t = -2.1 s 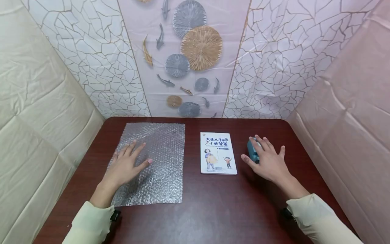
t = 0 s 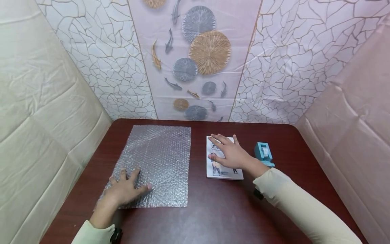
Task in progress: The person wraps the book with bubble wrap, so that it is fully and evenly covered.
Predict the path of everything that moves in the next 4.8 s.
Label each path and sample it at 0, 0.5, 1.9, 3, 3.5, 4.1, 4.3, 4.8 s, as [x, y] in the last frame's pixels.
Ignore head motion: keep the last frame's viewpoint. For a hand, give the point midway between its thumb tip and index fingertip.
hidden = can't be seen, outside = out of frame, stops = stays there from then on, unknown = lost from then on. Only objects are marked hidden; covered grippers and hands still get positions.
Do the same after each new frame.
right hand: [212, 146] [202, 146] unknown

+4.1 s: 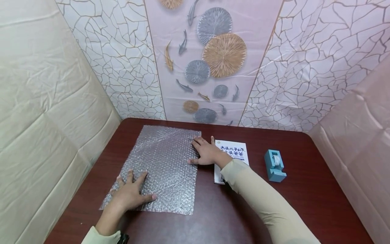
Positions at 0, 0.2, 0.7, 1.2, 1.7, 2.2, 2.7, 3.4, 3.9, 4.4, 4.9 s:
left hand: [155, 182] [155, 182] [151, 183] [150, 183] [147, 183] [146, 182] [144, 182] [141, 181] stops
right hand: [194, 150] [194, 150] [193, 151] [194, 152] [194, 154] [194, 154] [194, 156] [196, 153] [197, 155] stops

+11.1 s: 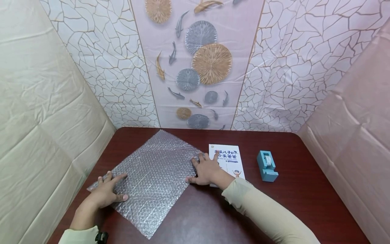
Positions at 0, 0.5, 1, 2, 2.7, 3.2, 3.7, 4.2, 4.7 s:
right hand: [192, 167] [192, 168] [193, 167] [194, 167] [196, 167] [199, 167] [202, 167] [212, 166] [227, 164]

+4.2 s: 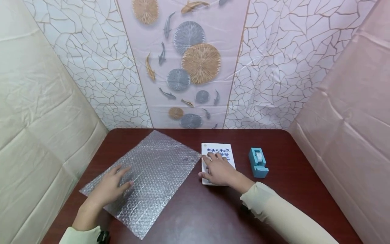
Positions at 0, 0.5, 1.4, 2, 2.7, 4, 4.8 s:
left hand: [137, 174] [146, 169] [155, 165] [164, 162] [173, 161] [187, 167] [194, 165]
right hand: [205, 164] [219, 162] [230, 162] [232, 166] [232, 169] stops

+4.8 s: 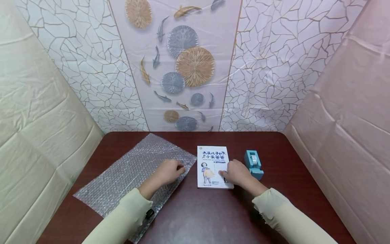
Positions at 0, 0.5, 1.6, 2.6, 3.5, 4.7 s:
left hand: [189, 168] [194, 171] [196, 171] [200, 173] [204, 172] [209, 169]

